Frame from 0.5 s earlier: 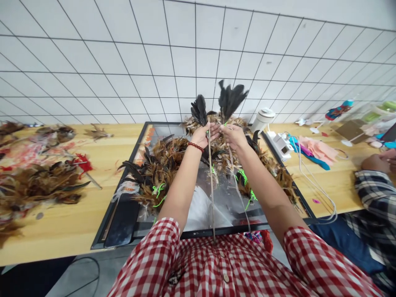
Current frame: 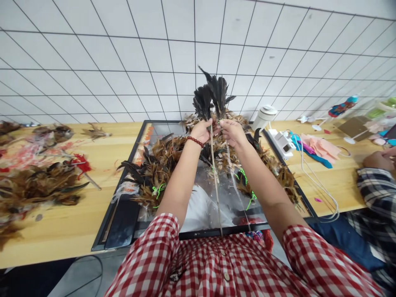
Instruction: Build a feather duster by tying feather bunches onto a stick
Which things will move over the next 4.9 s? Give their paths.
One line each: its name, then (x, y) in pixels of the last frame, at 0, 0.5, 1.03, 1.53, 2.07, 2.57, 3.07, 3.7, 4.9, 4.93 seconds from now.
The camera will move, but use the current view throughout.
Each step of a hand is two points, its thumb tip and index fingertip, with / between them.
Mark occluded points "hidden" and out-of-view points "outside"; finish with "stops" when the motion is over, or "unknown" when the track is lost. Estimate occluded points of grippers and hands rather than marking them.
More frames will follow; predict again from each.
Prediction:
feather duster on a stick: (210, 136) (209, 138) (211, 133) (203, 136) (213, 135) (211, 139) (212, 139) (211, 139) (223, 135) (223, 136)
curved black feather bunch: hidden hidden hidden (205, 154) (223, 102) hidden hidden hidden hidden hidden
wide black feather bunch: (219, 95) (218, 98) (206, 105) hidden hidden hidden hidden hidden hidden hidden
long black feather bunch: (255, 140) (255, 140) (255, 140) (255, 140) (255, 140) (255, 140) (255, 140) (263, 127) (227, 113) (227, 113)
white binding string: (235, 181) (233, 182) (235, 187) (243, 206) (241, 180) (269, 171) (275, 185) (275, 186) (243, 161) (243, 161)
left hand: (214, 120)/(214, 119) (211, 121)/(212, 118) (216, 114)/(219, 122) (207, 120)/(204, 128) (219, 124)/(217, 124) (215, 128)/(215, 131) (217, 131)/(216, 131) (217, 131)/(215, 134) (229, 130)/(228, 131) (230, 130)/(228, 130)
right hand: (215, 119)/(222, 124) (214, 120)/(221, 125) (212, 130)/(214, 130) (210, 168)/(216, 163) (214, 127)/(219, 131) (260, 120)/(260, 120) (261, 154)/(260, 154) (266, 143)/(268, 142) (223, 130)/(234, 128) (222, 130)/(234, 128)

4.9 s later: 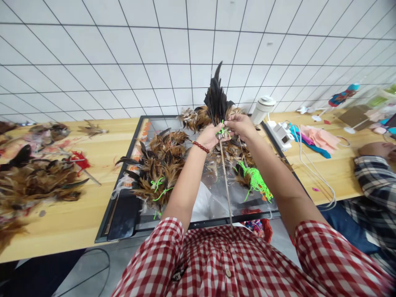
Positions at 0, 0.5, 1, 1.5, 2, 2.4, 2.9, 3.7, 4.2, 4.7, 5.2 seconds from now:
feather duster on a stick: (220, 128) (220, 128) (224, 128) (226, 122) (216, 119) (230, 108) (217, 98) (238, 100) (249, 129) (263, 121) (252, 89)
long black feather bunch: (220, 101) (219, 101) (228, 106) hidden hidden hidden hidden hidden hidden hidden hidden
white binding string: (240, 153) (240, 162) (247, 178) (244, 173) (259, 158) (255, 156) (283, 158) (281, 162) (282, 163) (291, 182) (267, 165)
left hand: (227, 122)/(225, 123) (229, 123)/(227, 120) (225, 124)/(227, 126) (234, 123)/(231, 128) (224, 115)/(220, 120) (244, 105)/(236, 109) (228, 96)/(223, 97) (238, 102)/(234, 97) (238, 132)/(244, 120) (222, 94)/(231, 79) (266, 95)/(259, 96)
right hand: (219, 122)/(230, 120) (220, 123)/(227, 122) (218, 114)/(227, 127) (213, 116)/(223, 117) (237, 117)/(241, 118) (230, 105)/(234, 105) (264, 96)/(268, 98) (260, 103)/(264, 101) (246, 126)/(252, 127) (285, 165)/(287, 166) (287, 158)/(271, 149)

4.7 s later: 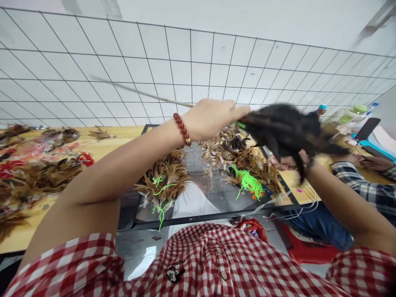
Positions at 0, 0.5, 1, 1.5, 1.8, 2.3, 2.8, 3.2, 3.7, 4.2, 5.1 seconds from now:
feather duster on a stick: (244, 125) (235, 103) (213, 109) (210, 111) (210, 113) (206, 116) (209, 122) (208, 139) (222, 124) (202, 104) (210, 118)
white binding string: (272, 177) (251, 161) (241, 155) (235, 150) (232, 150) (235, 151) (242, 155) (242, 153) (247, 148) (253, 142) (233, 159)
left hand: (214, 106)/(220, 96) (245, 107)/(241, 108) (219, 104)/(217, 110) (208, 100)/(215, 112) (212, 105)/(214, 115) (212, 118)/(210, 119) (215, 127)/(209, 125) (219, 134)/(223, 131) (218, 124)/(215, 121) (206, 103)/(205, 106) (213, 119)/(213, 120)
right hand: (266, 163)/(269, 165) (264, 153)/(254, 149) (217, 113)/(222, 112) (214, 112)/(216, 112) (210, 117)/(213, 117) (212, 121)/(213, 120) (223, 124)/(222, 126) (217, 127)/(220, 125) unknown

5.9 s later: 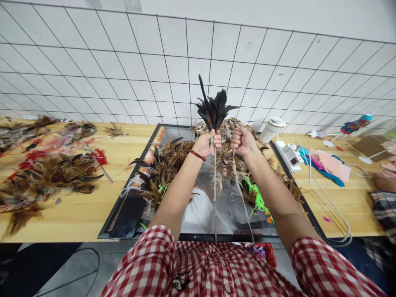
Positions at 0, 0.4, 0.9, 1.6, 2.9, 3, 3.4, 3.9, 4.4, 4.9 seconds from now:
feather duster on a stick: (215, 132) (226, 141) (261, 138) (223, 142) (207, 135) (207, 135) (213, 138) (215, 137) (219, 135) (222, 136)
white binding string: (237, 175) (259, 169) (264, 164) (271, 158) (229, 179) (228, 179) (231, 181) (233, 184) (232, 183) (232, 186)
brown feather bunch: hidden hidden hidden (296, 204) (296, 198) (296, 195) (298, 202) (325, 149) (225, 122) (225, 123)
left hand: (218, 129)/(218, 133) (238, 141)/(232, 141) (261, 130)/(259, 143) (223, 139)/(226, 142) (205, 136)/(208, 135) (207, 137)/(210, 135) (212, 135)/(215, 136) (216, 137)/(219, 136) (218, 131)/(221, 135) (229, 135)/(224, 136)

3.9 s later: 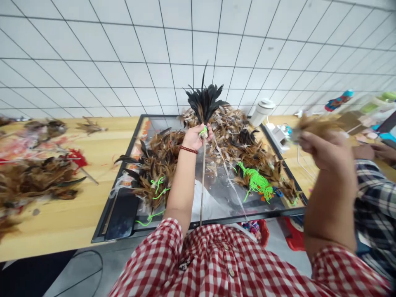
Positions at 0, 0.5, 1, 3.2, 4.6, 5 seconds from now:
feather duster on a stick: (205, 125) (209, 123) (212, 124) (226, 136) (200, 128) (206, 134)
white binding string: (227, 172) (226, 171) (227, 174) (277, 171) (219, 174) (224, 178)
brown feather bunch: (316, 128) (215, 106) (214, 109) (231, 124) (192, 119) hidden
left hand: (206, 125)/(210, 123) (208, 118)/(212, 122) (220, 122)/(215, 124) (235, 139)/(226, 142) (205, 127)/(205, 130) (205, 134)/(212, 133)
right hand: (302, 135)/(307, 141) (212, 119)/(222, 116) (212, 117)/(218, 119) (242, 151)/(245, 153) (205, 123)/(206, 124) (215, 130)/(216, 133)

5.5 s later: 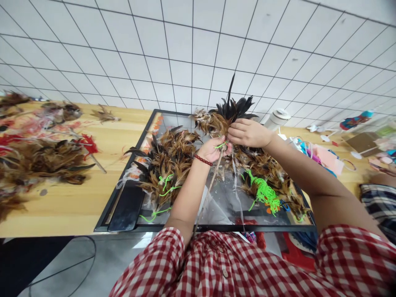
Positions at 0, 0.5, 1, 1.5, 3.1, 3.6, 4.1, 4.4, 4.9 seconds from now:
feather duster on a stick: (225, 139) (224, 135) (235, 144) (246, 143) hidden (214, 140) (218, 135) (219, 134) (227, 140)
white binding string: (236, 183) (235, 183) (253, 174) (284, 196) hidden (233, 182) (235, 181) (234, 182) (249, 180)
small brown feather bunch: hidden hidden hidden hidden (184, 137) (220, 125) (223, 125) (223, 126) hidden
left hand: (227, 137)/(226, 138) (230, 136)/(225, 139) (244, 152)/(242, 150) (250, 150)/(247, 146) unknown
right hand: (230, 138)/(229, 142) (233, 144)/(230, 144) (233, 140)/(235, 141) (250, 155)/(251, 159) (190, 135)/(190, 134) (221, 120)/(215, 124) (226, 137)/(220, 138) (228, 134)/(225, 130) (230, 140)/(230, 143)

